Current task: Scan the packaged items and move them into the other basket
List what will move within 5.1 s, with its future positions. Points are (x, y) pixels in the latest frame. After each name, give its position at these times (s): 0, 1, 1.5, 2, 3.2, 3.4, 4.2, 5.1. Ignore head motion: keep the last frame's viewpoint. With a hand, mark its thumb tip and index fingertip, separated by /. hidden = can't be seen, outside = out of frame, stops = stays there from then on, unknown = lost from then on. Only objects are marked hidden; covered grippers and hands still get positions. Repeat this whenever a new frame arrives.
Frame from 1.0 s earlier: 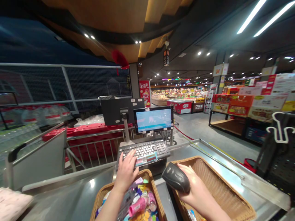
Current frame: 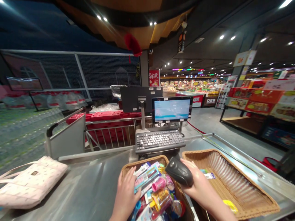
black barcode scanner: (179, 172) (247, 162) (262, 161) (262, 161) (265, 161) stops
orange candy tube: hidden (219, 208) (219, 208) hidden (218, 190) (217, 190) (217, 184) (214, 185)
left hand: (136, 188)/(139, 181) (198, 165)/(199, 157) (220, 189)/(224, 176) unknown
right hand: (182, 183)/(175, 169) (251, 173)/(240, 156) (267, 171)/(256, 154) (267, 172)/(256, 155) (270, 172)/(258, 155) stops

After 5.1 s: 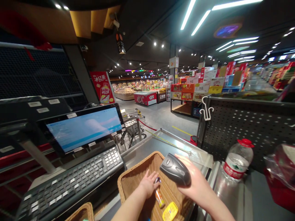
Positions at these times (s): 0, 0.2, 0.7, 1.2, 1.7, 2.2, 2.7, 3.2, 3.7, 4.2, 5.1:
black barcode scanner: (175, 170) (176, 169) (175, 170) (175, 170) (172, 170) (166, 171) (148, 177) (115, 189) (87, 219) outside outside
orange candy tube: (159, 198) (158, 195) (160, 200) (158, 184) (153, 175) (142, 169) (121, 171) (87, 185) (53, 210) (43, 217) outside
left hand: (154, 193)/(161, 184) (155, 193)/(157, 188) (156, 209)/(157, 194) (154, 191)/(157, 177) (146, 179)/(149, 172) (133, 174)/(137, 167) (110, 178)/(116, 168) (75, 197)/(81, 185) outside/(48, 208) outside/(41, 211) outside
right hand: (180, 183)/(170, 164) (181, 183)/(171, 164) (180, 184)/(170, 163) (177, 182)/(169, 164) (174, 183)/(167, 164) (168, 184)/(160, 164) (151, 192)/(143, 174) (120, 207)/(114, 190) outside/(83, 220) outside outside

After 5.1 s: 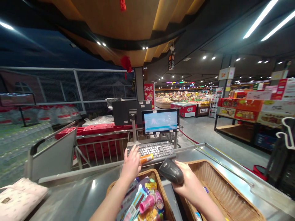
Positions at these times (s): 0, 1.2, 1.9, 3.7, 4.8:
black barcode scanner: (171, 172) (149, 191) (147, 193) (234, 174) (234, 170)
orange candy tube: (146, 158) (116, 187) (111, 194) hidden hidden
left hand: (138, 165)/(141, 158) (111, 198)/(113, 192) (114, 200)/(114, 192) unknown
right hand: (178, 184)/(169, 176) (155, 206)/(145, 193) (151, 208)/(143, 190) (238, 184)/(229, 168) (239, 180)/(229, 164)

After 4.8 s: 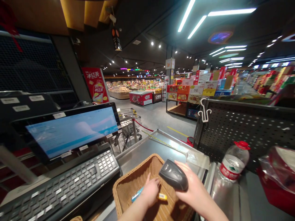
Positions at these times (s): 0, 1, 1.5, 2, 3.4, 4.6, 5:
black barcode scanner: (173, 176) (170, 180) (157, 188) (132, 207) outside outside outside
small yellow candy case: hidden (144, 175) (124, 178) (92, 194) outside outside outside
right hand: (178, 189)/(169, 169) (173, 196)/(164, 174) (158, 205)/(150, 182) outside/(126, 207) outside outside unknown

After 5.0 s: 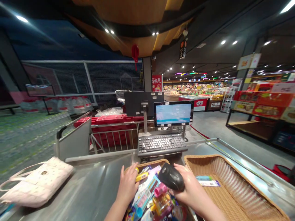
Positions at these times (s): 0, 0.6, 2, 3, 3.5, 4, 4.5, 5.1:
black barcode scanner: (171, 177) (199, 174) (259, 169) (257, 166) (260, 167) (262, 167) (267, 169) (266, 169)
left hand: (135, 180)/(139, 178) (166, 171)/(168, 164) (222, 201)/(224, 185) unknown
right hand: (176, 190)/(167, 174) (204, 187)/(194, 170) (265, 182)/(251, 164) (264, 178)/(249, 161) (269, 180)/(252, 162) (270, 180)/(256, 164) (275, 182)/(260, 165) (276, 183)/(260, 163)

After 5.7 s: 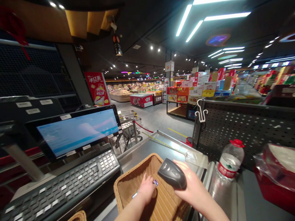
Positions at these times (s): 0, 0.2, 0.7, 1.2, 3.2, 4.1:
black barcode scanner: (172, 174) (172, 174) (173, 174) (164, 175) outside outside
egg-shaped candy pack: hidden (152, 191) (154, 182) (141, 174) outside outside
left hand: (155, 192)/(157, 189) (153, 191)/(154, 187) (156, 192)/(157, 176) (145, 186)/(143, 170) outside outside
right hand: (178, 188)/(167, 172) (179, 189)/(168, 172) (178, 188)/(168, 172) (167, 189)/(158, 170) outside outside

